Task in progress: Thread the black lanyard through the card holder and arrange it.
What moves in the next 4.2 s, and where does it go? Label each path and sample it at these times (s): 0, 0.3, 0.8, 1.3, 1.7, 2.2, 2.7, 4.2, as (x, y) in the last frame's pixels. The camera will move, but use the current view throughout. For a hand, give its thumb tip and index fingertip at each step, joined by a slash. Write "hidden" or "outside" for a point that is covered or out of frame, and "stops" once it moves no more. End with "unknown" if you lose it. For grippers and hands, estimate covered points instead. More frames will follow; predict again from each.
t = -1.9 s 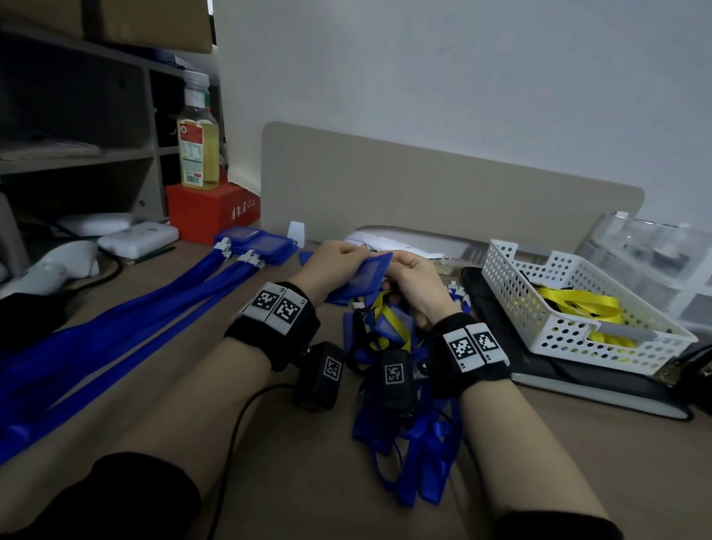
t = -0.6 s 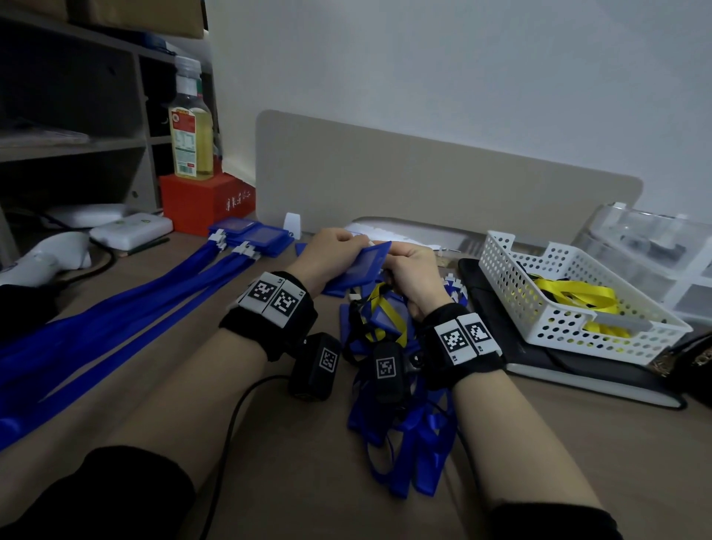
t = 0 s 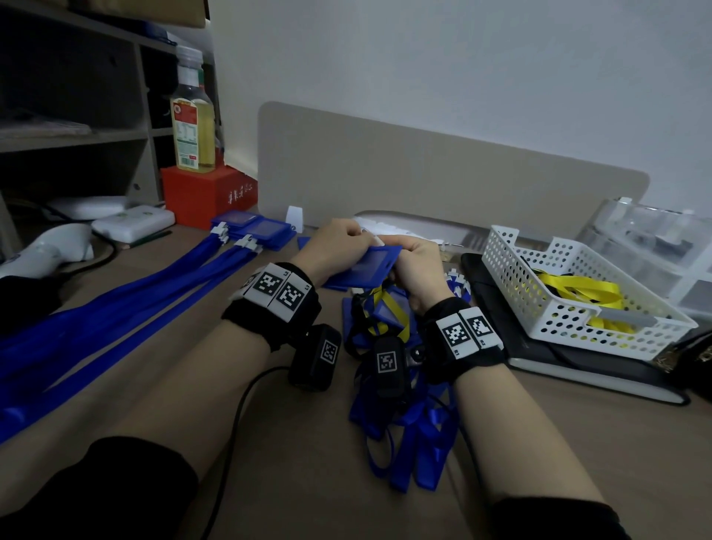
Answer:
blue card holder: (365, 268) (366, 269) (364, 261) (360, 259) (353, 256) (353, 256) (346, 256) (328, 247)
blue lanyard with white clip: (375, 315) (375, 316) (376, 313) (376, 300) (380, 289) (379, 297) (377, 303) (370, 296)
left hand: (377, 236)/(363, 246) (376, 233)/(362, 244) (373, 212)/(369, 231) (373, 215)/(376, 244) (373, 218)/(374, 244) (379, 224)/(367, 248) (342, 216)/(348, 247) (302, 215)/(302, 230)
right hand: (374, 241)/(369, 243) (369, 238)/(366, 239) (374, 237)/(370, 230) (384, 227)/(372, 224) (383, 232)/(376, 226) (383, 237)/(382, 236) (391, 235)/(392, 235) (362, 236)/(361, 236)

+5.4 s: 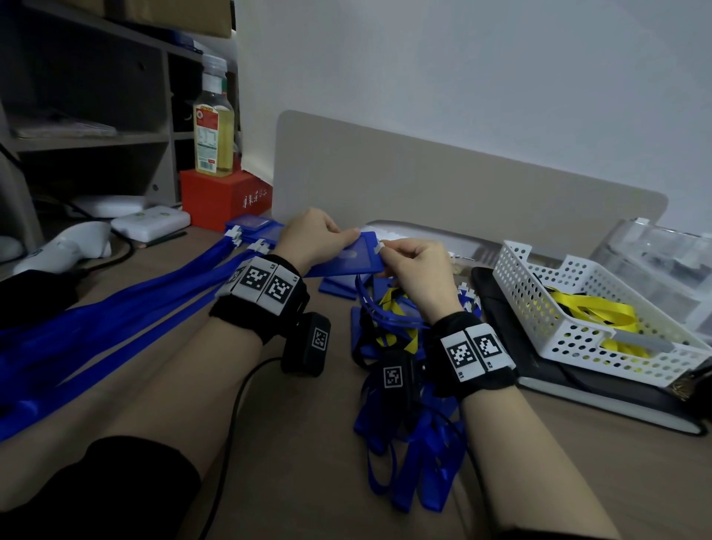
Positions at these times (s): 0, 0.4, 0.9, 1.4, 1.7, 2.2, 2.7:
blue card holder: (344, 255) (346, 253) (343, 265) (360, 256) (410, 215) (433, 227) (432, 224)
blue lanyard with white clip: (380, 313) (381, 312) (384, 319) (384, 318) (379, 314) (375, 313) (347, 305)
left hand: (358, 227)/(340, 252) (366, 223)/(349, 235) (361, 238)/(341, 251) (359, 222)/(348, 217) (377, 208)/(374, 234) (393, 255)/(384, 280) (358, 229)/(364, 250)
right hand: (384, 246)/(373, 253) (384, 238)/(381, 263) (371, 252)/(370, 278) (380, 257)/(374, 262) (398, 241)/(391, 234) (400, 242)/(399, 234) (398, 236)/(403, 233)

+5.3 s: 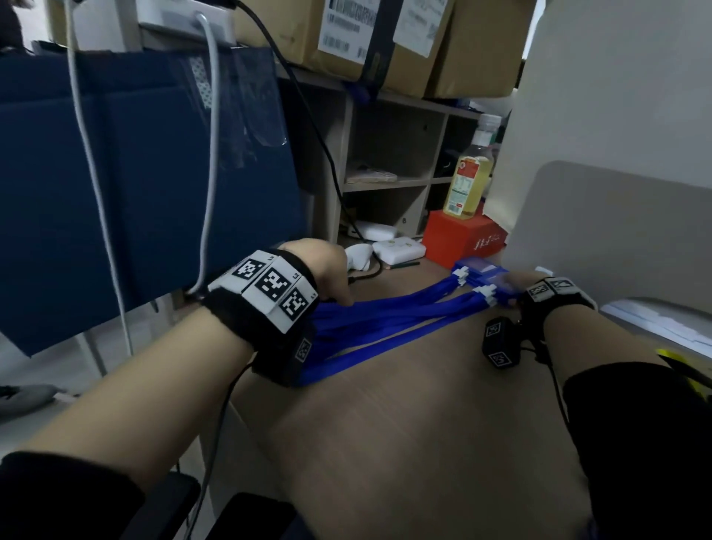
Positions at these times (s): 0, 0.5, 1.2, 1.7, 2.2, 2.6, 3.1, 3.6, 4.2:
blue card holder: hidden hidden (651, 377) (643, 364) (645, 351) (644, 345) (642, 350) (647, 355) (657, 350)
black lanyard with white clip: hidden hidden hidden (686, 407) (706, 412) (705, 415) (707, 420) (698, 416) (700, 417)
left hand: (347, 304)/(326, 298) (507, 329)/(487, 336) (622, 381)/(601, 379) (607, 367)/(597, 350) (612, 371)/(637, 325) (608, 368)/(652, 313) (630, 375)/(682, 317) (626, 348)/(701, 317) (638, 354)/outside
right hand: (493, 280)/(504, 284) (577, 298)/(583, 300) outside/(711, 384) (682, 366)/(670, 373) (699, 340)/(687, 333) (708, 359)/outside outside/(708, 371) (709, 374)/(699, 377) (711, 369)/(709, 370)

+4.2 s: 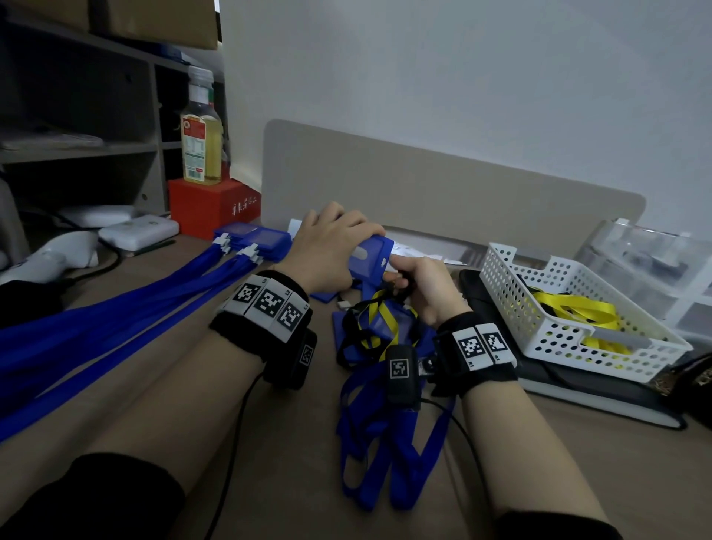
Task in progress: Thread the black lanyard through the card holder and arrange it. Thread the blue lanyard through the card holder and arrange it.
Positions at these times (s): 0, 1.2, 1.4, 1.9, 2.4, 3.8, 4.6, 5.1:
blue card holder: (362, 258) (348, 222) (340, 210) (346, 198) (353, 202) (390, 253) (381, 253) (375, 252)
black lanyard with white clip: (392, 294) (389, 253) (377, 241) (386, 242) (405, 244) hidden (563, 297) (563, 297)
blue lanyard with white clip: hidden hidden hidden hidden hidden (450, 397) (450, 397) (457, 375)
left hand: (352, 265)/(383, 227) (367, 227)/(363, 233) (356, 207)/(355, 214) (355, 194)/(370, 201) (367, 200)/(377, 208) (415, 247)/(406, 256) (377, 269)/(391, 226) (372, 269)/(384, 229)
right hand: (390, 260)/(389, 262) (454, 247)/(452, 243) (425, 243)/(417, 247) (384, 256)/(376, 253) (409, 240)/(402, 236) (516, 260)/(523, 263) (417, 272)/(431, 273) (425, 285)/(433, 288)

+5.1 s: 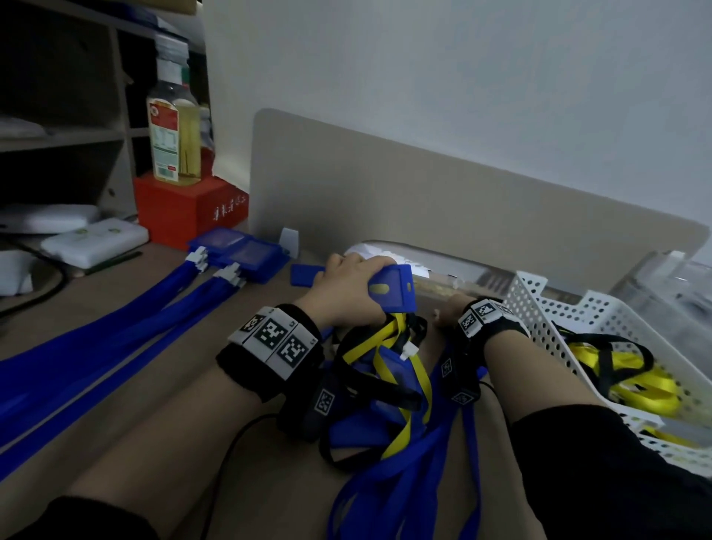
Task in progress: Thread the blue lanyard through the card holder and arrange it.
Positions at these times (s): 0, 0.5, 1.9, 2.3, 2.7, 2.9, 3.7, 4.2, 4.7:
blue card holder: (382, 289) (404, 310) (373, 361) (371, 353) (366, 352) (368, 352) (363, 336) (370, 354) (376, 340)
blue lanyard with white clip: (471, 434) (471, 445) outside (439, 433) (435, 421) stops
left hand: (377, 313)/(394, 260) (434, 313)/(413, 292) (411, 324)/(381, 334) (419, 311)/(398, 332) (412, 312)/(400, 327) (412, 313)/(403, 335) (392, 303)/(397, 323) (411, 291)/(401, 297) (415, 290)/(392, 314)
right hand: (437, 318)/(445, 319) (449, 275)/(448, 271) (410, 307)/(407, 322) (414, 305)/(412, 308) (413, 309)/(418, 312) (416, 309)/(419, 316) (409, 305)/(401, 293) (415, 294)/(406, 311) (417, 295)/(410, 307)

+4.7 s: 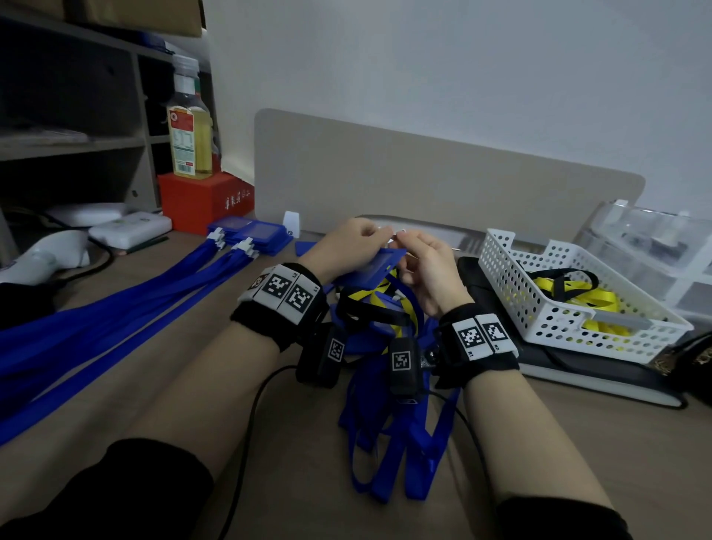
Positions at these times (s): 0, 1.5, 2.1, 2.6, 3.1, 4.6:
blue card holder: (369, 271) (364, 260) (364, 246) (363, 251) (360, 251) (357, 268)
left hand: (395, 226)/(380, 252) (388, 248)/(388, 254) (363, 211)/(370, 232) (371, 226)/(367, 241) (363, 225)/(359, 238) (377, 235)/(373, 240)
right hand: (399, 234)/(393, 242) (404, 236)/(406, 243) (410, 236)/(415, 234) (398, 236)/(405, 237) (394, 243)/(401, 238) (385, 237)/(381, 230)

